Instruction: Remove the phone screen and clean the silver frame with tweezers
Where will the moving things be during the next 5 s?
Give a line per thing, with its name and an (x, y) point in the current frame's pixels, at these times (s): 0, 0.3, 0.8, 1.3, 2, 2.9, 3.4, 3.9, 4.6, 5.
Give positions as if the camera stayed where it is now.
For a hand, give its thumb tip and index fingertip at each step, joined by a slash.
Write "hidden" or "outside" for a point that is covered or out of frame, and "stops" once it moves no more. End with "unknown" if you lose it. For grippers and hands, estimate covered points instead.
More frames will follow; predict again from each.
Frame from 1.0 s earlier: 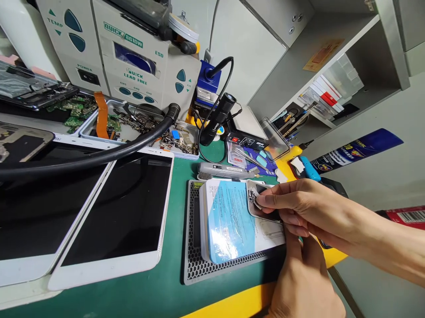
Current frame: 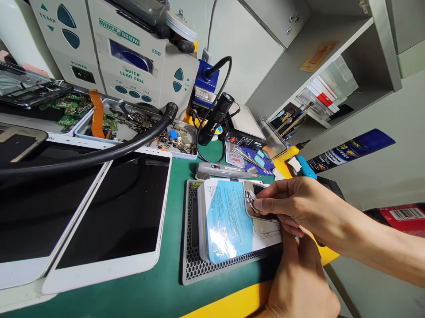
phone screen with silver frame: (264, 203) (264, 202) (265, 200) (265, 203) (261, 197) (253, 195) (260, 202) (276, 216) (275, 232) outside
thin metal razor blade: (252, 202) (252, 202) (252, 198) (254, 204) (252, 201) (259, 204) (297, 168) (312, 173) (383, 241) (398, 270)
left hand: (316, 278)/(306, 256) (318, 279)/(307, 254) (332, 286)/(313, 268) (326, 291)/(316, 280) (323, 289)/(310, 273) (310, 286)/(299, 246) (342, 291)/(313, 240) (294, 255)/(284, 276) (310, 293)/(269, 305) outside
right hand: (250, 202)/(256, 209) (250, 206)/(256, 197) (251, 196)/(271, 195) (250, 208)/(280, 198) (252, 204)/(279, 193) (261, 208)/(285, 200) (303, 181)/(299, 176) (318, 179)/(311, 176) (421, 250)/(376, 239) unknown

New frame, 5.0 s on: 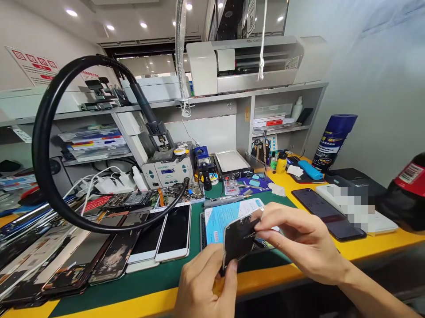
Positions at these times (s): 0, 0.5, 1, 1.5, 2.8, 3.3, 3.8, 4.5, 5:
phone screen with silver frame: (242, 238) (229, 267) (220, 244) (228, 209) (224, 212) (223, 210) (223, 209) stops
thin metal razor blade: (245, 213) (230, 224) (237, 221) hidden (230, 198) (220, 211) stops
left hand: (233, 267)/(240, 263) (209, 248)/(241, 240) (219, 264)/(225, 211) (240, 223)/(235, 184) (230, 224)/(225, 188) unknown
right hand: (262, 235)/(257, 234) (235, 227)/(235, 233) (241, 220)/(234, 224) (240, 198)/(236, 198) (232, 202)/(230, 204) (223, 211)/(225, 217) (222, 209)/(221, 213) (219, 208)/(217, 214) (220, 210)/(218, 210)

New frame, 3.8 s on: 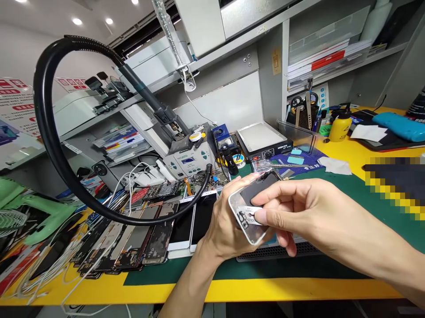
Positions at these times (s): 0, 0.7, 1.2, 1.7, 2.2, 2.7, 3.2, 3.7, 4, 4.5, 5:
left hand: (275, 228)/(244, 182) (272, 224)/(251, 181) (281, 229)/(254, 184) (271, 220)/(248, 184) (276, 227)/(251, 187) (284, 228)/(253, 190) (275, 221)/(254, 189) (272, 219)/(253, 187) (279, 226)/(256, 189) stops
right hand: (253, 213)/(252, 214) (248, 210)/(248, 215) (251, 216)/(248, 209) (253, 218)/(258, 233) (253, 216)/(271, 239) (259, 230)/(279, 240) (257, 229)/(273, 239) (258, 224)/(276, 237) (258, 227)/(274, 239) (266, 230)/(278, 240) (259, 217)/(282, 236)

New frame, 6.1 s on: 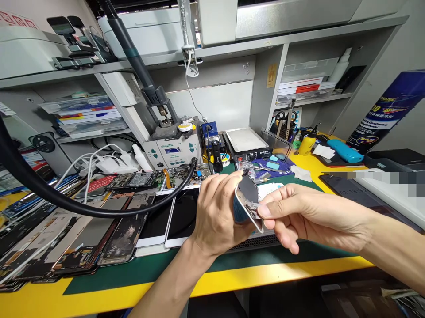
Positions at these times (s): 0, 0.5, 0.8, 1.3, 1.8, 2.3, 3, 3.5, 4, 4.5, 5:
right hand: (257, 211)/(266, 226) (255, 209)/(270, 234) (253, 207)/(270, 229) (257, 212)/(270, 232) (251, 206)/(268, 227) (252, 208)/(266, 225) (253, 211)/(269, 224) (255, 213)/(269, 224) (250, 206)/(260, 220) (252, 209)/(266, 225) (253, 210)/(268, 224)

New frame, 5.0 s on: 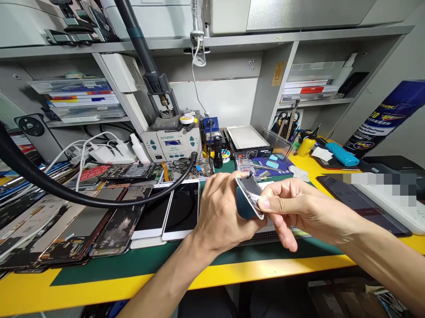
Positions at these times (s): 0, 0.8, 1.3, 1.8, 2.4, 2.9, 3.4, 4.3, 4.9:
phone screen with silver frame: (250, 194) (233, 177) (227, 169) (238, 180) (236, 183) (233, 177) (239, 179) (259, 204) (263, 208)
thin metal razor blade: (255, 199) (282, 161) (280, 158) (281, 157) (273, 151) hidden hidden hidden hidden
left hand: (262, 213)/(249, 178) (247, 190)/(231, 164) (238, 176)/(220, 161) (242, 186)/(228, 161) (236, 180)/(229, 165) (245, 187)/(224, 161) (240, 189)/(225, 160) (243, 188)/(243, 199) (246, 191)/(247, 207)
right hand: (259, 204)/(272, 219) (285, 165)/(292, 178) (280, 158)/(282, 165) (288, 159)/(288, 171) (276, 152)/(278, 157) (268, 151)/(262, 161) (259, 162)/(252, 162) (273, 169)/(262, 167) (264, 168)/(266, 182)

